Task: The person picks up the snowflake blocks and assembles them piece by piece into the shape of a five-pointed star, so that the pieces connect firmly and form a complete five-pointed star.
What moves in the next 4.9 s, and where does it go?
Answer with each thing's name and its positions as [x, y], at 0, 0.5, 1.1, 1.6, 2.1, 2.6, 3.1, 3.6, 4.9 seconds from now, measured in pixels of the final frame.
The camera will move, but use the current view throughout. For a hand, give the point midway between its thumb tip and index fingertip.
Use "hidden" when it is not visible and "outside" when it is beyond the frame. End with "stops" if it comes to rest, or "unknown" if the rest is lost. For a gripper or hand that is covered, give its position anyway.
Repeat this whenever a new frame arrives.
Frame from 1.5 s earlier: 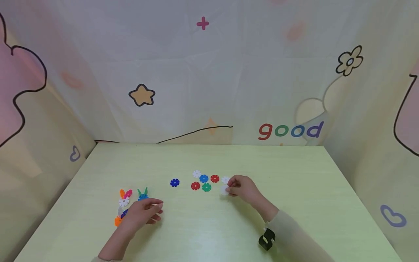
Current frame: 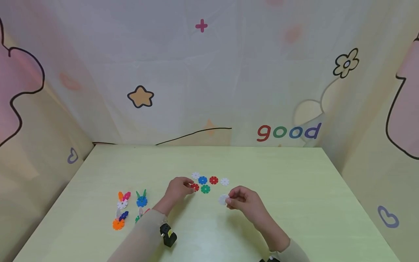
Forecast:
red snowflake block: [194, 187] [195, 188] [195, 190] [196, 196] [204, 204] [208, 206] stops
left hand: [197, 183] [198, 184] [197, 187] [198, 192] [206, 198] [209, 199] stops
right hand: [228, 193] [232, 192] [234, 192] [234, 192] [229, 196] [225, 196] [223, 197] [221, 202] [220, 201]

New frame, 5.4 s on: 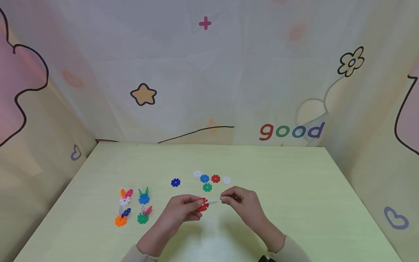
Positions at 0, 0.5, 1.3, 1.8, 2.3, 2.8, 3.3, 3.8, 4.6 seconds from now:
white snowflake block: [212, 202] [208, 203] [209, 205] [209, 205] [209, 205] [208, 206] [208, 206] [210, 207] [216, 210]
white snowflake block: [227, 180] [227, 180] [226, 180] [227, 179] [227, 179] [227, 179] [228, 180] [230, 181] [223, 198]
right hand: [222, 193] [229, 175] [228, 174] [227, 176] [227, 177] [228, 176] [230, 175] [232, 178] [225, 193]

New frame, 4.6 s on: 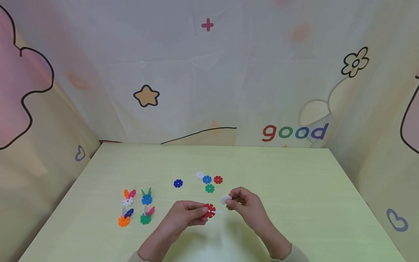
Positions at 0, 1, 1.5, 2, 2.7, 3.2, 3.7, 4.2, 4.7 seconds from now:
white snowflake block: [219, 212] [213, 223] [215, 221] [217, 220] [215, 218] [215, 218] [216, 219] [213, 212] [210, 208]
red snowflake block: [209, 210] [209, 214] [209, 213] [210, 213] [210, 211] [209, 211] [210, 211] [209, 205] [205, 203]
white snowflake block: [226, 199] [218, 211] [219, 211] [220, 210] [219, 208] [218, 209] [218, 209] [218, 202] [222, 200]
right hand: [228, 194] [221, 205] [221, 207] [222, 205] [222, 204] [220, 205] [222, 206] [219, 200] [223, 197]

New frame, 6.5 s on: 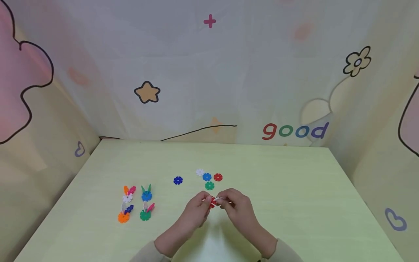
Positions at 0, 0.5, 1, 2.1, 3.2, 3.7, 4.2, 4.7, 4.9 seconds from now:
white snowflake block: [216, 207] [215, 209] [217, 210] [216, 211] [182, 204] [183, 204] [186, 205] stops
red snowflake block: [211, 202] [211, 203] [213, 202] [207, 211] [175, 210] [176, 209] [179, 210] stops
white snowflake block: [219, 199] [219, 200] [220, 200] [214, 205] [175, 201] [176, 200] [179, 201] stops
left hand: [216, 195] [215, 196] [216, 195] [210, 205] [180, 205] [181, 205] [185, 206] stops
right hand: [218, 196] [219, 197] [219, 198] [216, 200] [223, 188] [222, 176] stops

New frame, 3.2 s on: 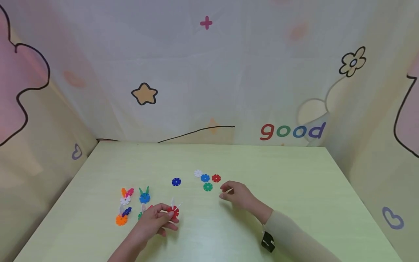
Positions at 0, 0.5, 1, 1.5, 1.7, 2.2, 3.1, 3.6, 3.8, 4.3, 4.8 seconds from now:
white snowflake block: [180, 206] [181, 205] [184, 207] [185, 207] [186, 206] [191, 207] [202, 210] [204, 211] [204, 212] [204, 214] [205, 217]
red snowflake block: [173, 212] [174, 211] [178, 212] [179, 211] [180, 211] [183, 209] [194, 206] [195, 207] [196, 208] [196, 208] [198, 211]
white snowflake block: [173, 202] [174, 202] [178, 202] [179, 202] [180, 201] [186, 200] [201, 202] [204, 204] [205, 204] [205, 207] [206, 211]
red snowflake block: [216, 178] [216, 178] [216, 178] [216, 177] [216, 178] [222, 176] [219, 192] [216, 200] [215, 201] [213, 204] [214, 207]
left hand: [178, 207] [179, 207] [183, 208] [184, 207] [185, 206] [189, 203] [199, 200] [201, 201] [202, 201] [202, 202] [205, 204]
right hand: [222, 189] [220, 177] [220, 174] [217, 175] [218, 175] [223, 176] [221, 188] [218, 194] [218, 196] [215, 199] [214, 201]

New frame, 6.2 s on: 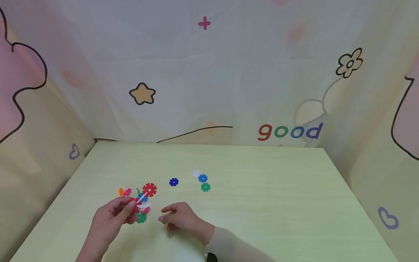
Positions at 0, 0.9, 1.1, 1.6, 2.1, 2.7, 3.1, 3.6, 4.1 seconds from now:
white snowflake block: [145, 206] [123, 202] [124, 202] [126, 201] [150, 204] [177, 204] [182, 206] [185, 205] [184, 200]
red snowflake block: [136, 205] [114, 202] [114, 201] [116, 201] [143, 201] [170, 198] [180, 194] [185, 197] [184, 191]
white snowflake block: [141, 198] [120, 194] [120, 194] [122, 194] [150, 195] [179, 195] [188, 199] [193, 204] [192, 198]
red snowflake block: [149, 190] [127, 186] [128, 185] [129, 185] [158, 188] [188, 192] [196, 202] [200, 209] [199, 203]
green and pink snowflake block assembly: [142, 215] [142, 214] [141, 214] [159, 206] [194, 193] [216, 193] [218, 195] stops
left hand: [144, 197] [123, 194] [123, 193] [125, 194] [151, 195] [176, 190] [187, 187] [199, 194] [199, 189]
right hand: [165, 210] [152, 211] [151, 211] [166, 203] [200, 191] [219, 190] [222, 190] [223, 189] [219, 188]

